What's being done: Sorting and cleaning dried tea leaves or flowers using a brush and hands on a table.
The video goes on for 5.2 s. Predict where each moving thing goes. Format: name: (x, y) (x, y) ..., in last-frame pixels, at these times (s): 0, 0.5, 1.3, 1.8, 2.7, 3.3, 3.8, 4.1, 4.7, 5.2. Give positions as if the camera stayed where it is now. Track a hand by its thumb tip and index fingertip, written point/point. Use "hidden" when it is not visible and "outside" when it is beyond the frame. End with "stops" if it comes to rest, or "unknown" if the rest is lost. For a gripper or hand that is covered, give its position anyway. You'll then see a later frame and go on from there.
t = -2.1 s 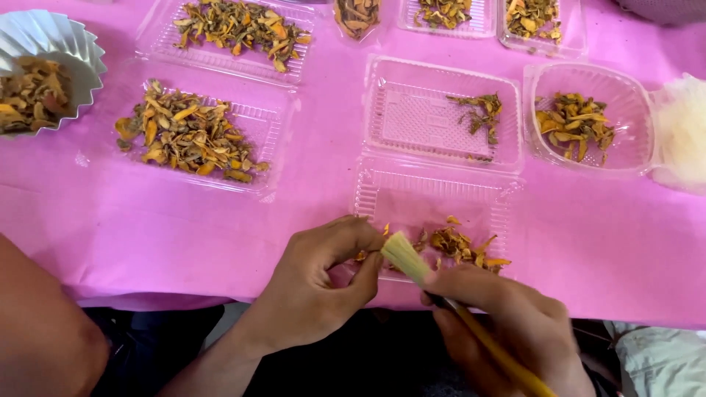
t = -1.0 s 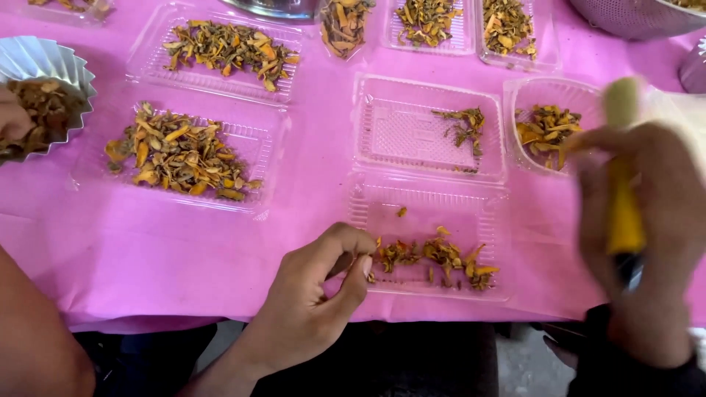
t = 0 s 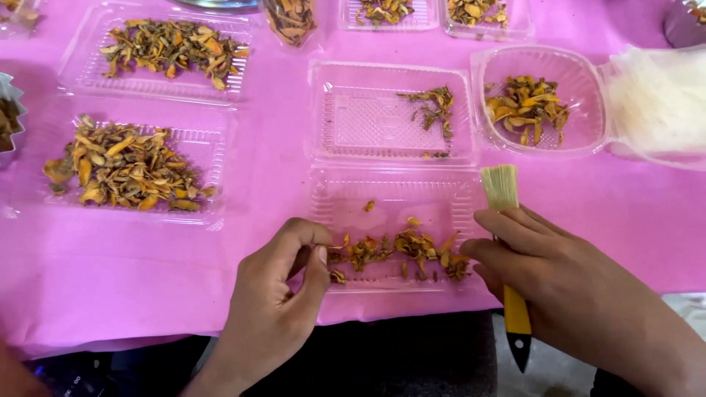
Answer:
yellow-handled paintbrush: (512, 270) (510, 265) (397, 290) (427, 328) (453, 319) (419, 328) (457, 314) (415, 301) (423, 344) (384, 316)
long dried orange flower bud: hidden hidden (344, 269) (345, 262) (344, 265) (334, 265) (339, 272) (336, 276) (336, 272) (331, 287)
left hand: (323, 254)/(334, 254) (339, 269)/(346, 256) (341, 278)/(329, 299) (334, 272)/(324, 294) (328, 275)/(326, 297) (323, 276)/(342, 286) (326, 280)/(321, 299) (319, 283)/(314, 306) (328, 278)/(304, 309) (325, 289)/(351, 286)
right hand: (491, 269)/(465, 260) (469, 265)/(467, 244) (372, 289)/(354, 273) (450, 346)/(431, 275) (461, 286)/(441, 266) (421, 318)/(393, 287) (439, 294)/(424, 271) (374, 279)/(375, 263) (415, 327)/(398, 301) (339, 299)/(342, 295)

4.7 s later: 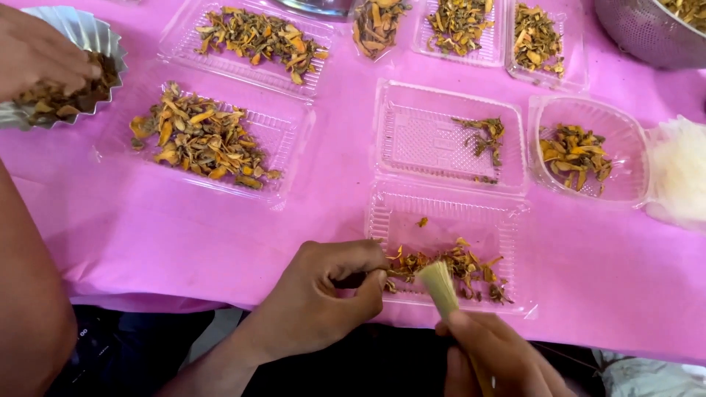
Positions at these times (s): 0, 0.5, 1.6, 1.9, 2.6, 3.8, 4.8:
yellow-handled paintbrush: (472, 355) (448, 319) (491, 272) (477, 296) (469, 290) (455, 294) (452, 306)
small dried flower sprig: hidden hidden hidden hidden (410, 259) (404, 266) (398, 275)
left hand: (385, 277)/(361, 301) (380, 286)/(403, 289) (379, 246)/(387, 224) (374, 253)/(387, 234) (401, 272)/(410, 268) (401, 281)/(404, 277) (388, 288)/(401, 289)
right hand: (461, 339)/(454, 310) (408, 296)/(410, 293) (483, 275)/(433, 235) (431, 284)/(430, 274) (425, 272)/(422, 265) (413, 273)/(415, 269) (402, 283)/(402, 271)

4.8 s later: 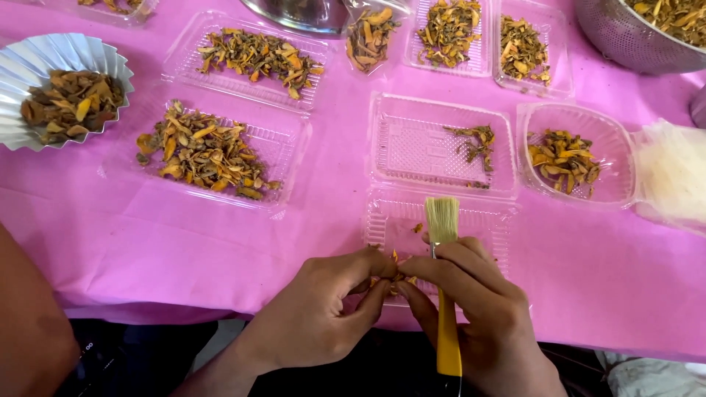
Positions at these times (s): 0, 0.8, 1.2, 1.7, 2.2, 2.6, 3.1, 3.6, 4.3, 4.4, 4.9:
yellow-handled paintbrush: (447, 303) (471, 343) (428, 343) (444, 333) (449, 325) (441, 308) (435, 311) (464, 335) (457, 316) (443, 313) (696, 174)
small dried flower sprig: (395, 276) (389, 259) (386, 255) (381, 251) (384, 266) (392, 269) (392, 266) (371, 251) (390, 268) (395, 270) (645, 134)
left hand: (386, 288)/(399, 289) (375, 270)/(377, 275) (379, 265)/(377, 280) (374, 261)/(371, 276) (377, 271)/(366, 292) (383, 287)/(388, 287) (381, 283)/(375, 290) (367, 268)/(349, 284) (384, 277)/(380, 287) (386, 285)/(380, 292) (376, 256)/(376, 254)
right hand: (399, 283)/(399, 271) (478, 315)/(466, 301) (422, 319)/(409, 308) (416, 307)/(419, 305) (422, 309)/(418, 282) (409, 279)/(403, 270) (402, 265)/(399, 267) (455, 310)/(472, 286) (429, 284)/(415, 260) (413, 276)/(399, 261) (672, 134)/(659, 137)

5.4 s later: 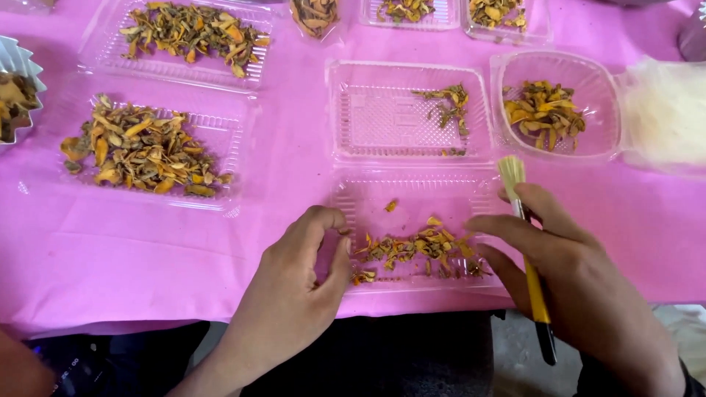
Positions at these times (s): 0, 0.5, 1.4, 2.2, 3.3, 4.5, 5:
yellow-handled paintbrush: (528, 262) (514, 270) (515, 319) (492, 380) (459, 325) (499, 334) (501, 334)
small dried yellow flower bud: hidden hidden (436, 279) (413, 261) hidden (424, 281) (425, 284)
left hand: (346, 248)/(345, 237) (352, 252)/(352, 240) (424, 285)/(425, 292) (412, 278)/(390, 295) (396, 268)/(375, 291) (404, 283)/(428, 275) (410, 280)/(401, 296)
right hand: (482, 252)/(467, 233) (470, 264)/(460, 248) (446, 285)/(441, 279) (460, 330)/(453, 325) (420, 289)/(417, 271) (438, 294)/(449, 265) (440, 306)/(444, 272)

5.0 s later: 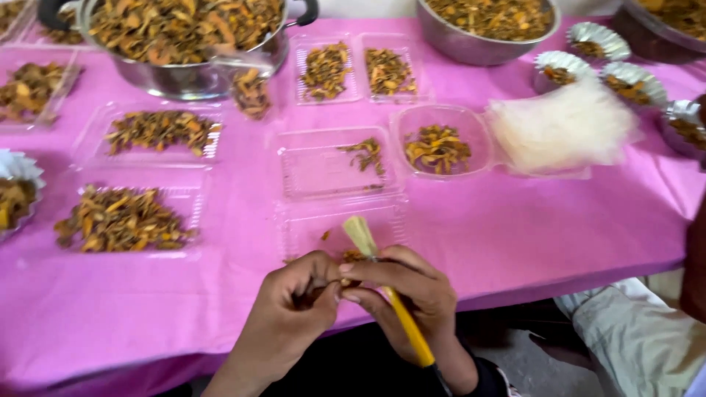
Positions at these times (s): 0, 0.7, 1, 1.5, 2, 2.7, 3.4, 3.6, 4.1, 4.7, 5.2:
yellow-handled paintbrush: (396, 304) (402, 339) (379, 316) (481, 159) (404, 256) (403, 282) (395, 307) (425, 319) (392, 334) (377, 321) (387, 315)
small dried yellow flower bud: (345, 282) (335, 269) (335, 279) hidden hidden hidden hidden hidden hidden hidden hidden
small dried yellow flower bud: hidden hidden hidden hidden hidden (346, 261) (343, 276) (341, 269) (336, 270) (333, 275) (341, 284)
left hand: (342, 287)/(333, 298) (334, 273)/(330, 289) (334, 284)/(331, 298) (271, 270)/(277, 263) (278, 270)/(277, 256) (330, 274)/(332, 274) (340, 279)/(328, 294) (340, 277)/(325, 293) (338, 270)/(332, 291) (332, 279)/(321, 298) (339, 288)/(344, 297)
right hand: (350, 292)/(349, 266) (393, 341)/(383, 300) (350, 294)/(342, 270) (449, 136)/(452, 138) (381, 246)/(356, 234) (352, 267)/(350, 254) (361, 280)/(356, 266) (418, 306)/(419, 280) (382, 302)/(364, 318) (353, 297)/(345, 285) (350, 290)/(346, 279)

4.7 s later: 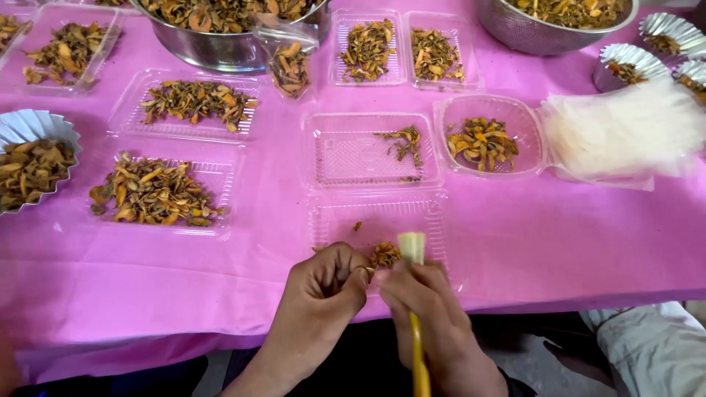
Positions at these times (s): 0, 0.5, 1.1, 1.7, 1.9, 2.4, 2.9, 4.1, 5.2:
yellow-handled paintbrush: (416, 325) (427, 320) (455, 337) (435, 350) (420, 324) (550, 224) (474, 253) (448, 317) (442, 339)
small dried yellow flower bud: (368, 270) (379, 282) (375, 270) (368, 271) (372, 278) hidden hidden hidden hidden
slender dried orange flower bud: hidden hidden hidden hidden hidden hidden hidden (384, 300) (372, 273)
left hand: (367, 274)/(355, 293) (374, 285)/(381, 296) (374, 285)/(363, 300) (370, 285)/(364, 301) (371, 293)/(358, 309) (311, 262)/(314, 262) (298, 256)/(298, 253) (387, 305)/(366, 327) (347, 290)/(352, 291)
right hand: (391, 296)/(384, 283) (389, 289)/(385, 277) (433, 306)/(432, 275) (412, 323)/(405, 314) (385, 293)/(383, 278) (513, 176)/(511, 179) (441, 235)/(423, 221) (393, 298)/(383, 275) (398, 297)/(399, 301)

